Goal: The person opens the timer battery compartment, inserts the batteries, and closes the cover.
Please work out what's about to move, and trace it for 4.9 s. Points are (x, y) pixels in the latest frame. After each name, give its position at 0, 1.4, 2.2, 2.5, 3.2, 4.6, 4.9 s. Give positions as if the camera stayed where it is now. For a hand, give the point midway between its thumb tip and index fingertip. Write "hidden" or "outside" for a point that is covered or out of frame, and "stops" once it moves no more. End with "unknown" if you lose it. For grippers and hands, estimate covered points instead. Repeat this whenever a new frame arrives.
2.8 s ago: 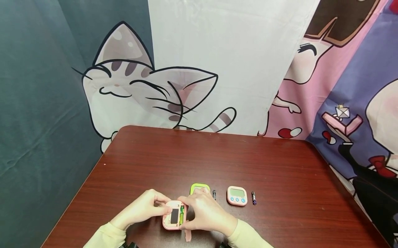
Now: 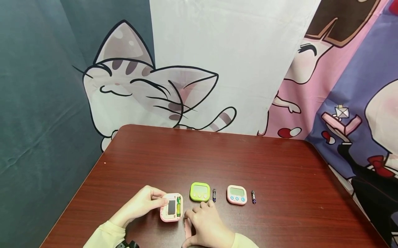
pink digital timer: (172, 207) (171, 209) (173, 209) (173, 211) (174, 211) (177, 214) (178, 214)
pink battery cover: (188, 229) (188, 218) (188, 209) (186, 211) (184, 212) (185, 213) (186, 214)
left hand: (168, 203) (168, 204) (170, 205) (169, 207) (171, 207) (174, 209) (175, 209)
right hand: (184, 236) (185, 226) (185, 207) (184, 207) (181, 207) (184, 215) (185, 215)

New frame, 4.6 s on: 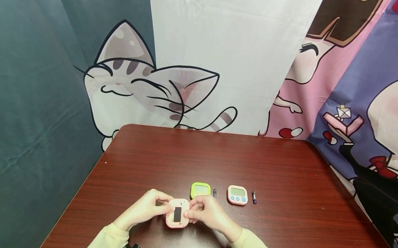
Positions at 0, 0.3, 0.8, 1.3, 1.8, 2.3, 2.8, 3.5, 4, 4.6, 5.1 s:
pink digital timer: (177, 214) (178, 214) (179, 214) (180, 213) (180, 211) (179, 210) (177, 208) (178, 215) (178, 215) (179, 204) (178, 203)

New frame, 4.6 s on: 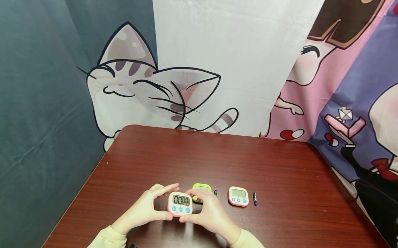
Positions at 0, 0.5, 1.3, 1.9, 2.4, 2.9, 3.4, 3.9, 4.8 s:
pink digital timer: (180, 205) (179, 203) (176, 204) (172, 197) (170, 192) (169, 189) (170, 189) (167, 188) (167, 188)
left hand: (175, 202) (175, 205) (172, 205) (168, 199) (166, 194) (165, 192) (164, 190) (171, 186) (195, 190)
right hand: (181, 210) (180, 209) (180, 207) (176, 199) (175, 196) (174, 193) (172, 191) (181, 186) (203, 192)

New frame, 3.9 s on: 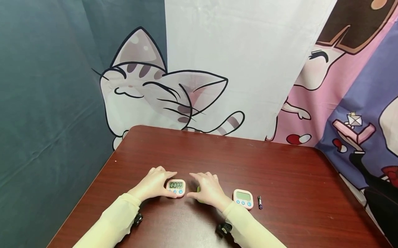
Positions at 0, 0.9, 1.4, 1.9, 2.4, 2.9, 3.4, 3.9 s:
green digital timer: (199, 189) (199, 189) (214, 195) (215, 195) (211, 195) (212, 194) (214, 196) (216, 196)
left hand: (176, 186) (200, 191) (205, 199) stops
right hand: (187, 186) (208, 192) (210, 196) (210, 196) (210, 197) (209, 196) (210, 193) (211, 198)

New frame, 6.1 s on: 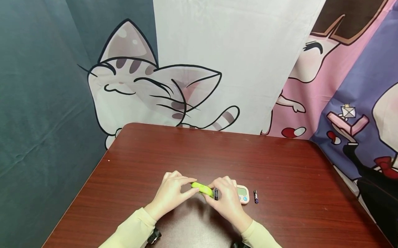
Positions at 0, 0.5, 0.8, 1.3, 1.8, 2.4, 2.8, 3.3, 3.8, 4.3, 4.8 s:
green digital timer: (203, 189) (203, 188) (202, 190) (199, 192) (197, 193) (198, 191) (198, 191) (198, 192) (197, 195) (197, 202) (197, 205)
green battery cover: hidden hidden hidden hidden hidden hidden hidden (205, 191) (205, 194) (205, 201) (204, 204)
left hand: (197, 187) (195, 186) (195, 187) (194, 194) (193, 192) (193, 188) (194, 186) (194, 187) (194, 190) (195, 197) (195, 201)
right hand: (205, 194) (206, 195) (203, 197) (200, 200) (198, 202) (195, 206) (195, 204) (203, 193) (203, 191) (201, 198) (200, 201)

